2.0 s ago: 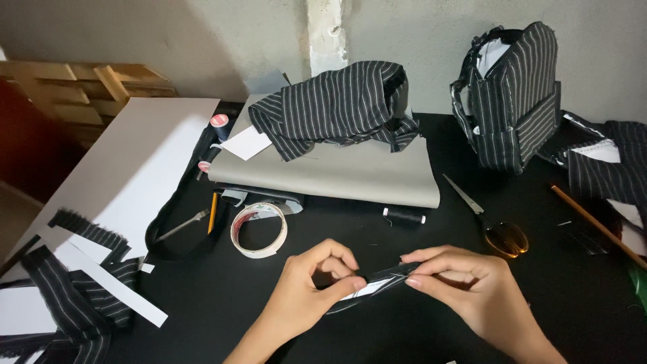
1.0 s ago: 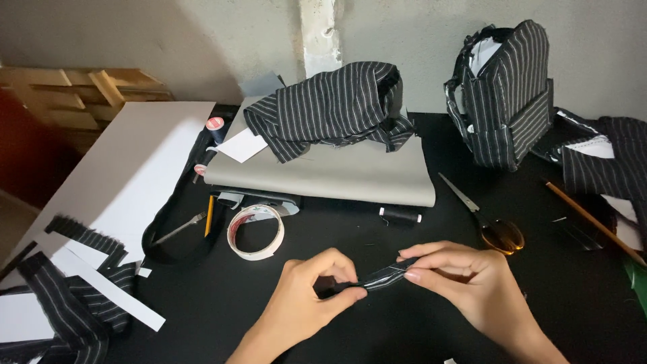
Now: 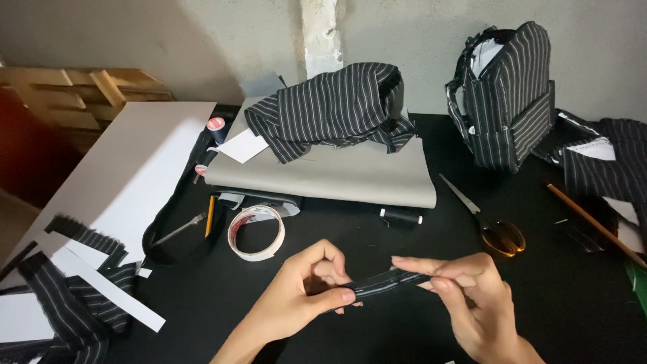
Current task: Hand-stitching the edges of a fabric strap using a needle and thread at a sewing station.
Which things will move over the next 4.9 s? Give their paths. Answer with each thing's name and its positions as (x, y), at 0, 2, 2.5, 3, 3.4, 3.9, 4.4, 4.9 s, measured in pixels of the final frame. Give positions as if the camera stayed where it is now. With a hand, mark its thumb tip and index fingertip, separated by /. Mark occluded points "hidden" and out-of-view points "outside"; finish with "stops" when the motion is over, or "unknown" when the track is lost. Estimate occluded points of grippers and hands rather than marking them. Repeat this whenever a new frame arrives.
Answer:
black pinstriped fabric strap: (382, 283) (374, 260) (434, 267) (431, 244) (398, 244) (385, 241) (371, 201) (313, 265)
left hand: (355, 294)/(343, 279) (352, 280)/(357, 276) (429, 285)/(429, 267) (418, 246)/(403, 266) (375, 186)/(402, 261) (389, 227)/(386, 253) (372, 183)/(370, 205) (384, 289)/(372, 310)

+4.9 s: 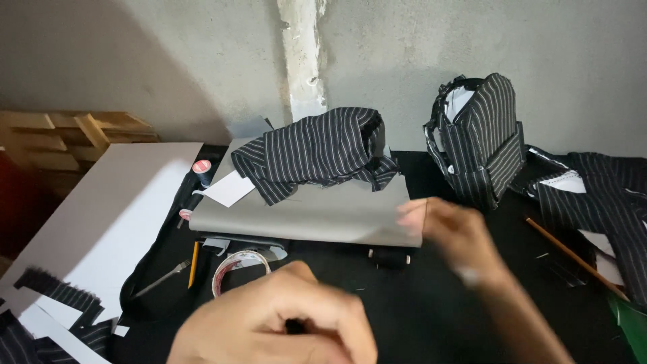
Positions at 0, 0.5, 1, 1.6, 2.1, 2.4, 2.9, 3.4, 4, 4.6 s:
black pinstriped fabric strap: (295, 326) (365, 329) (386, 306) (430, 277) (416, 290) (417, 288) (422, 279) (412, 301) (418, 324) (419, 328)
sewing needle with thread: hidden hidden hidden (452, 205) (431, 224) (432, 232) (424, 260) (439, 296) (450, 328) (447, 328)
left hand: (365, 348)/outside (361, 311)/(348, 326) (374, 296)/(363, 302) (423, 278)/(418, 256) (410, 304)/(417, 281) (408, 300)/(404, 281) (393, 277)/(390, 275) (396, 294)/(396, 300) (398, 314)/(399, 291) (405, 307)/(393, 296)
right hand: (412, 223)/(405, 222) (535, 254)/(530, 271) (390, 246)/(392, 280) (464, 220)/(442, 236) (445, 235)/(431, 244) (451, 246)/(432, 244) (447, 263)/(420, 252) (492, 341)/(448, 278) (495, 363)/(464, 305) (463, 334)/(436, 293)

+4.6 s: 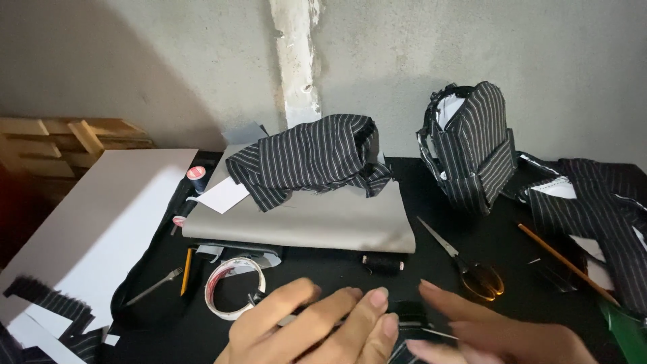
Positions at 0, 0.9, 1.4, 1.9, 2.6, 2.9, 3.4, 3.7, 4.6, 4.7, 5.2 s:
black pinstriped fabric strap: (409, 332) (405, 316) (398, 299) (399, 297) (414, 315) (413, 306) (415, 310) (430, 311) (427, 327) (429, 325) (400, 319)
sewing needle with thread: (439, 333) (412, 296) (402, 280) (405, 275) (419, 293) (414, 282) (424, 285) (424, 301) hidden hidden hidden
left hand: (392, 309)/(380, 299) (393, 311)/(393, 316) (382, 290)/(379, 302) (384, 295)/(386, 294) (408, 313)/(394, 322) (398, 297)/(390, 309) (404, 307)/(394, 314) (400, 296)/(394, 307) (395, 303)/(409, 312) (397, 307)/(408, 318) (401, 319)/(395, 311)
right hand: (454, 339)/(429, 298) (447, 294)/(427, 283) (424, 279)/(404, 286) (424, 276)/(408, 283) (439, 302)/(423, 294) (438, 293)/(421, 283) (449, 297)/(433, 281) (454, 308)/(436, 295) unknown

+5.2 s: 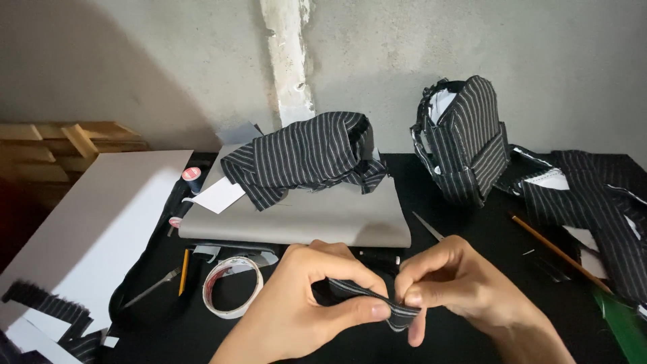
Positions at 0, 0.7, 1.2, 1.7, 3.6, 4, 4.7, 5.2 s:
black pinstriped fabric strap: (394, 309) (389, 312) (390, 309) (394, 316) (351, 250) (376, 280) (387, 297) (393, 303)
left hand: (394, 309)/(388, 301) (387, 304)/(380, 313) (391, 305)/(384, 312) (392, 312)/(387, 324) (346, 244)/(340, 265) (372, 275)/(365, 291) (381, 303)/(373, 289) (380, 300)/(361, 315)
right hand: (403, 299)/(400, 312) (396, 303)/(389, 309) (401, 296)/(396, 304) (407, 301)/(393, 304) (585, 220)/(572, 226) (412, 289)/(414, 301) (413, 301)/(414, 320) (410, 310)/(416, 326)

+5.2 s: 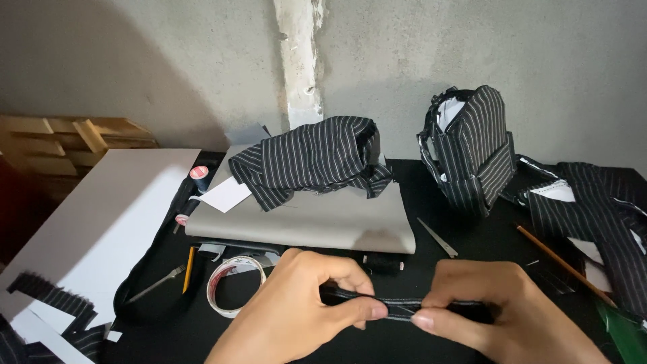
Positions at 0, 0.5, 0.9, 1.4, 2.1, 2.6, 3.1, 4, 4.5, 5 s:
black pinstriped fabric strap: (398, 308) (398, 306) (401, 306) (411, 306) (408, 284) (411, 285) (412, 284) (399, 294) (376, 270) (383, 288)
sewing needle with thread: (405, 309) (407, 308) (409, 305) (406, 300) (402, 292) (399, 298) (396, 274) hidden hidden hidden
left hand: (387, 305)/(367, 319) (387, 302)/(380, 310) (391, 302)/(384, 312) (417, 312)/(404, 310) (392, 278)/(374, 294) (387, 279)/(373, 290) (391, 282)/(374, 301) (381, 284)/(373, 286) (354, 262)/(351, 272) (375, 288)/(370, 296)
right hand: (415, 316)/(420, 332) (414, 316)/(420, 332) (417, 313)/(422, 331) (411, 292)/(416, 317) (402, 317)/(416, 313) (400, 326)/(423, 314) (397, 302)/(419, 306) unknown

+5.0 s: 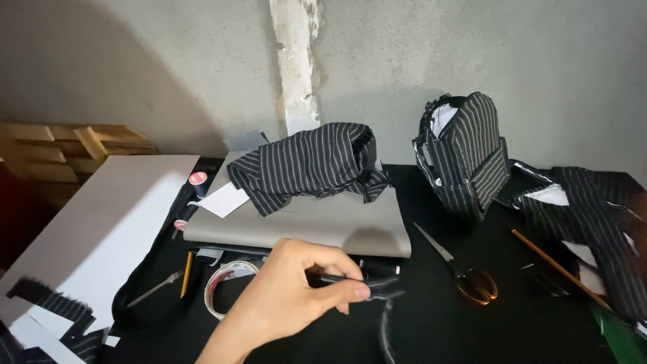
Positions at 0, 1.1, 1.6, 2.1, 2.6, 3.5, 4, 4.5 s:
black pinstriped fabric strap: (376, 289) (386, 299) (418, 310) (415, 312) (405, 315) (398, 324) (384, 318) (377, 309)
sewing needle with thread: hidden (401, 276) (426, 299) (422, 303) (421, 312) (402, 321) hidden hidden
left hand: (368, 289)/(364, 297) (376, 299)/(373, 306) (384, 303)/(402, 305) (388, 302)/(402, 305) (373, 304)/(379, 304) (373, 290)/(374, 309) (379, 301)/(382, 308) (366, 292)/(367, 298)
right hand: (569, 221)/(546, 225) (420, 288)/(405, 286) (499, 303)/(470, 298) (382, 288)/(386, 300) (337, 281)/(326, 292) (416, 318)/(396, 322) (394, 311)/(389, 320) (388, 301)/(382, 314)

